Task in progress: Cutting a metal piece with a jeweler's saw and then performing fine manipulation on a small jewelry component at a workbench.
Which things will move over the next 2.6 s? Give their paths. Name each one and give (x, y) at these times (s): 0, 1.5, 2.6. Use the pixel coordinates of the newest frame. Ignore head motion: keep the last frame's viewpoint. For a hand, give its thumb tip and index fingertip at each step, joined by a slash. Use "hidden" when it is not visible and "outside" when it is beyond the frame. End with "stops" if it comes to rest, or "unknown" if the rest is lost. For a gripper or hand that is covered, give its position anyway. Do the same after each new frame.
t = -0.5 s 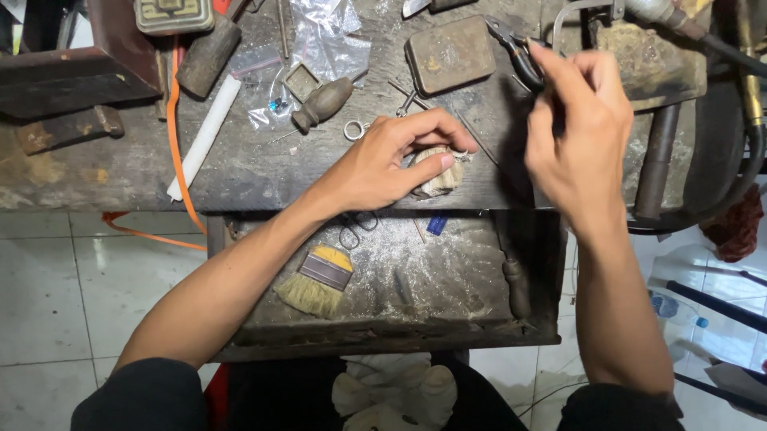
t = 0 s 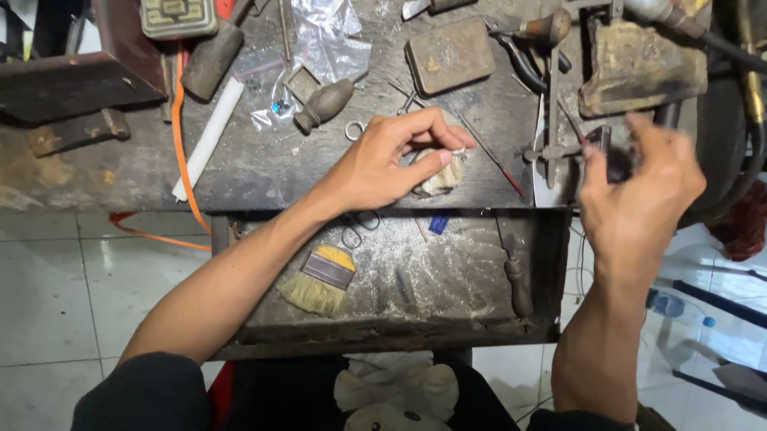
jeweler's saw: (554, 96) (451, 185) (451, 191)
right hand: (593, 140)/(632, 111) (475, 268)/(472, 246) (472, 266)/(472, 242)

